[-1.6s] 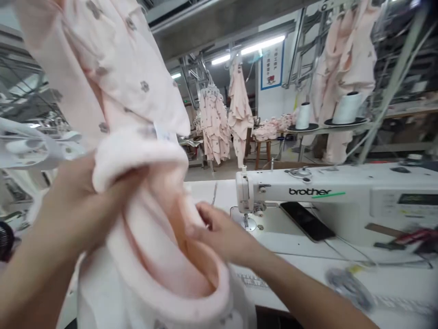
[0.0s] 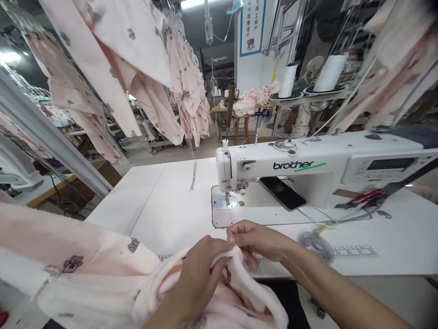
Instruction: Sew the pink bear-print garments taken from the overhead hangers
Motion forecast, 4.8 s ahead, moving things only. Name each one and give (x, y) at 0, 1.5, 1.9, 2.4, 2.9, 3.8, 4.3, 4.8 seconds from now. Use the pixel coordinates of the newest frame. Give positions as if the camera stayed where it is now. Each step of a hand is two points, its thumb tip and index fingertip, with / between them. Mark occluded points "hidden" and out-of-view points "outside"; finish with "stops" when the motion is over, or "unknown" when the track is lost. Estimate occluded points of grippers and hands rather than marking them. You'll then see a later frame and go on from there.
pink bear-print fleece garment: (216, 294) (226, 256) (226, 257) (227, 254) (226, 254) (227, 257) (229, 255) (229, 253)
left hand: (223, 254)/(231, 247) (227, 207)/(227, 210) (223, 203)/(224, 205) (224, 199)/(226, 200) (224, 199)/(226, 195) (223, 195)/(225, 191) stops
right hand: (227, 241)/(235, 250) (234, 206)/(235, 209) (235, 203)/(235, 206) (238, 201)/(237, 202) (238, 200)/(237, 201) (238, 199)/(238, 197) (237, 196)/(237, 197) (241, 193)/(241, 196)

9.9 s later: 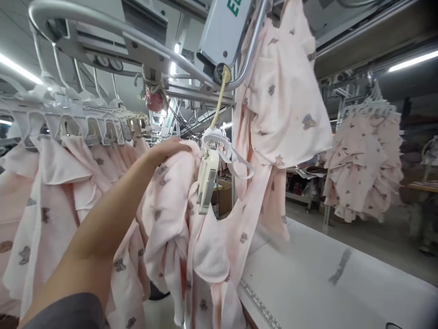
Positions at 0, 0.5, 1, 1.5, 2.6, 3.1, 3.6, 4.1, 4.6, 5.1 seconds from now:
pink bear-print fleece garment: (171, 219) (308, 297) outside outside hidden outside hidden outside outside outside
left hand: (189, 139)/(184, 144) (421, 174)/(411, 175) outside/(302, 309) outside outside outside outside outside outside outside

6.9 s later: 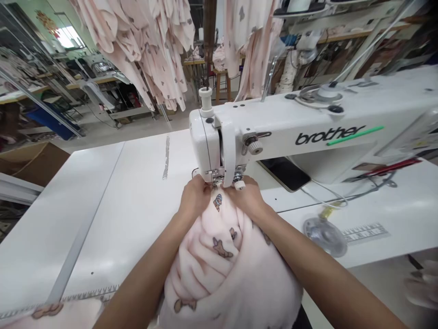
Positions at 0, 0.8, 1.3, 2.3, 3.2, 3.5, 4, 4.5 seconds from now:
pink bear-print fleece garment: (229, 265) (226, 258) (227, 260) outside hidden hidden hidden hidden
left hand: (206, 187)/(210, 185) (205, 186)/(209, 185) (207, 189)/(211, 189) outside unknown
right hand: (226, 183)/(228, 188) (234, 179)/(229, 183) (234, 180)/(231, 182) (297, 250)/(291, 235) unknown

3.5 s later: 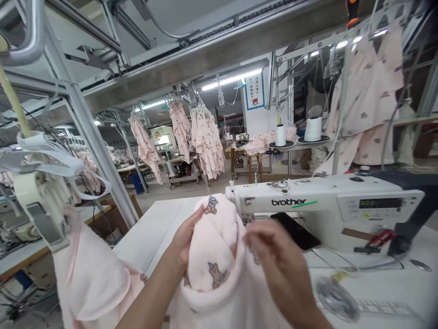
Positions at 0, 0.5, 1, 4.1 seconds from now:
pink bear-print fleece garment: (216, 270) (218, 290) (211, 310) outside
left hand: (206, 203)/(231, 211) (196, 249)/(224, 249) (195, 245)/(196, 251) (17, 267)/(36, 267)
right hand: (247, 226)/(241, 222) (231, 247)/(218, 244) (235, 266)/(229, 268) (46, 251)/(95, 195)

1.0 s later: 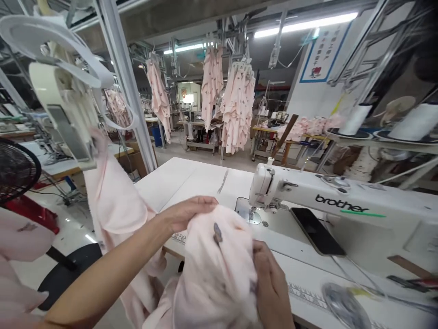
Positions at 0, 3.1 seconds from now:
pink bear-print fleece garment: (216, 270) (54, 272)
left hand: (218, 213)/(216, 217) (35, 173)/(58, 180)
right hand: (261, 249)/(246, 245) (64, 166)/(120, 121)

